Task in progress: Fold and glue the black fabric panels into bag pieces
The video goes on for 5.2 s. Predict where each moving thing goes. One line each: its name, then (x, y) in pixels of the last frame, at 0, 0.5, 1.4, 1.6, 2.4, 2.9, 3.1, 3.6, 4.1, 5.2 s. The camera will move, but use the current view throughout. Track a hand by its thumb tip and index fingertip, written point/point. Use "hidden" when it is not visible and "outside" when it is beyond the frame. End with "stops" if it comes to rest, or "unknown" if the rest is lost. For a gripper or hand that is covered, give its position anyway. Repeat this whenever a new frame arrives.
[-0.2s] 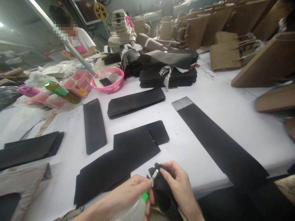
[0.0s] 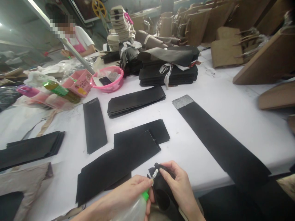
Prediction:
clear glue bottle with green cap: (137, 207) (136, 207) (134, 117) stops
soft black fabric piece: (164, 195) (164, 194) (167, 152) (162, 152) (163, 153) (161, 156) (162, 157) (160, 157) (160, 156) (162, 158)
left hand: (154, 179)/(154, 201) (153, 176)/(153, 199) (130, 110)/(133, 109) (131, 112)/(131, 110) (148, 147)/(151, 141) stops
right hand: (161, 168)/(160, 167) (161, 168)/(160, 167) (162, 136)/(158, 135) (155, 137)/(152, 138) (156, 143)/(152, 140) (156, 143)/(151, 140) (157, 144)/(151, 141) (156, 145)/(152, 140) (156, 145)/(152, 140) (158, 145)/(153, 140)

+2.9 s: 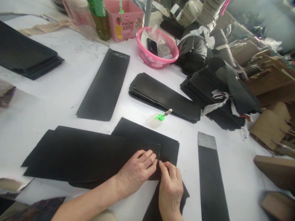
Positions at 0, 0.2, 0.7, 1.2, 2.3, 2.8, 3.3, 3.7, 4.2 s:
soft black fabric piece: (166, 200) (166, 201) (164, 198) (163, 198) (163, 200) (163, 200) (165, 203) (166, 206) (167, 204)
right hand: (163, 172)/(160, 163) (164, 174)/(160, 163) (163, 174)/(160, 163) (163, 174)/(160, 163) (164, 175)/(160, 163) (165, 175)/(162, 164) (166, 175)/(162, 164) (167, 182)/(163, 170) (163, 177)/(160, 165)

